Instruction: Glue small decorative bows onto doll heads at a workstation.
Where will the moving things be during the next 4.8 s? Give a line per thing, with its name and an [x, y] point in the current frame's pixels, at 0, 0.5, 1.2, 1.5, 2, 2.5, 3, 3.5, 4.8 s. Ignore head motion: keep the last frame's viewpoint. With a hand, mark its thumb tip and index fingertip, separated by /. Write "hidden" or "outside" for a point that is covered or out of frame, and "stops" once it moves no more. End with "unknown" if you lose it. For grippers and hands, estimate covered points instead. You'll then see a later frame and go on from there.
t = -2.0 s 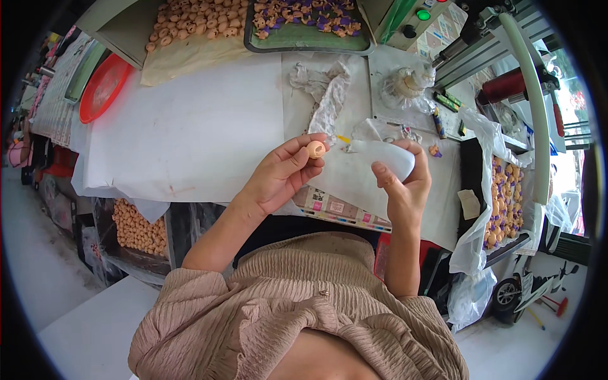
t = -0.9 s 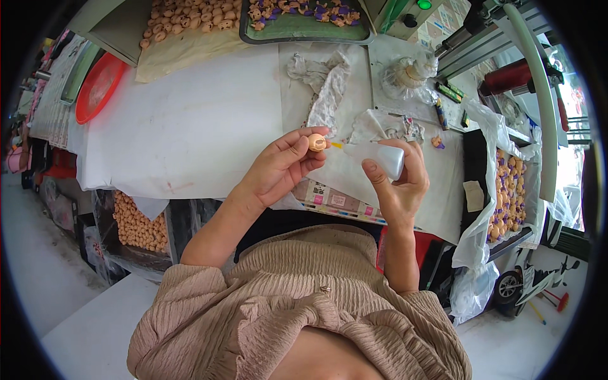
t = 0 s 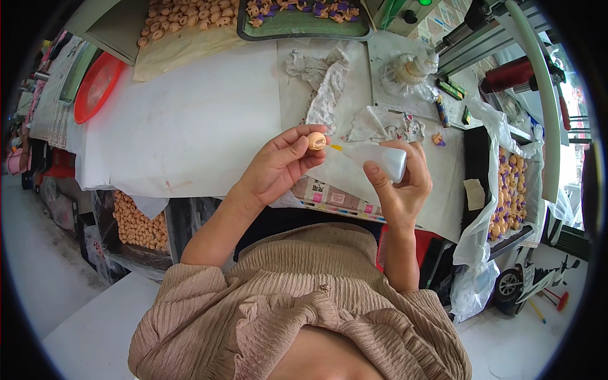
white glue bottle with yellow nozzle: [379, 159] [350, 130] [356, 121] stops
peach doll head: [316, 141] [286, 119] [186, 107] [176, 101] [255, 87] [299, 106] [305, 106] [323, 104] [370, 94]
purple and peach bow piece: hidden hidden hidden outside [270, 74] [312, 95] [318, 92] [335, 88] [380, 80]
left hand: [304, 138]/[322, 128] [263, 111]/[294, 101] [162, 115]/[197, 88] [157, 107]/[187, 84] [242, 90]/[263, 74] [290, 110]/[303, 93] [298, 108]/[310, 95] [311, 101]/[324, 95] [368, 91]/[373, 82]
right hand: [366, 164]/[383, 150] [352, 126]/[366, 111] outside outside [274, 75]/[273, 61] [317, 103]/[316, 87] [324, 99]/[324, 81] unknown

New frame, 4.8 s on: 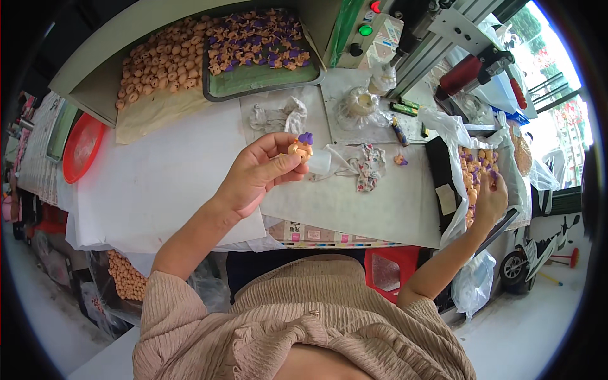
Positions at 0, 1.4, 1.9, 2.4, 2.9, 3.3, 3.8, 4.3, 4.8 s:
peach doll head: [299, 153] [381, 109] hidden hidden hidden hidden hidden hidden hidden
handful of peach doll heads: hidden hidden hidden hidden hidden hidden [166, 92] [281, 141] [320, 208]
left hand: [296, 153]/[302, 142] [378, 113]/[377, 99] [263, 77]/[263, 56] [187, 74]/[181, 57] [177, 70]/[171, 63] [188, 80]/[185, 72] [146, 78]/[152, 79] [280, 117]/[290, 106] [317, 191]/[326, 174]

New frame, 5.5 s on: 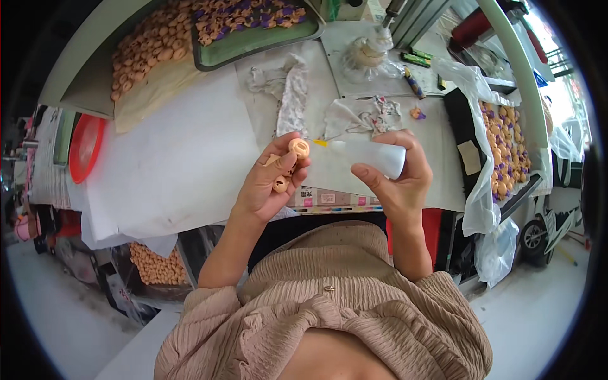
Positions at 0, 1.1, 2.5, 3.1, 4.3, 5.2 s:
white glue bottle with yellow nozzle: [373, 157] [364, 161] [346, 130] [320, 118] stops
handful of peach doll heads: [288, 164] [281, 165] [268, 165] [184, 153] [220, 150] [254, 153]
purple and peach bow piece: hidden hidden hidden hidden [248, 134] [286, 144]
left hand: [289, 154]/[293, 136] [285, 155]/[291, 135] [272, 158]/[275, 132] [185, 148]/[182, 119] [227, 149]/[233, 124] [274, 154]/[272, 133]
right hand: [352, 168]/[378, 140] [338, 168]/[358, 147] [330, 138]/[347, 124] [276, 67]/[280, 49] [252, 142]/[248, 122] [290, 148]/[286, 134]

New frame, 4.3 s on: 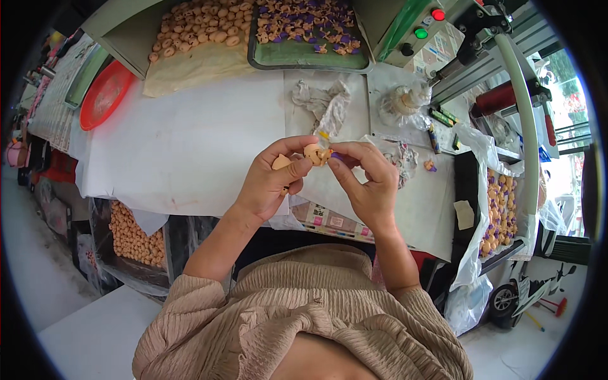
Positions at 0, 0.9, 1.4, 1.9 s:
handful of peach doll heads: [297, 160] [328, 172] [334, 170] [359, 178]
purple and peach bow piece: [332, 156] [357, 174] [366, 167] [380, 153]
left hand: [308, 162]/[313, 140] [346, 179]/[346, 161] [348, 172]/[350, 162] [370, 168]/[376, 158]
right hand: [333, 164]/[336, 146] [359, 178]/[360, 166] [409, 145]/[407, 129] unknown

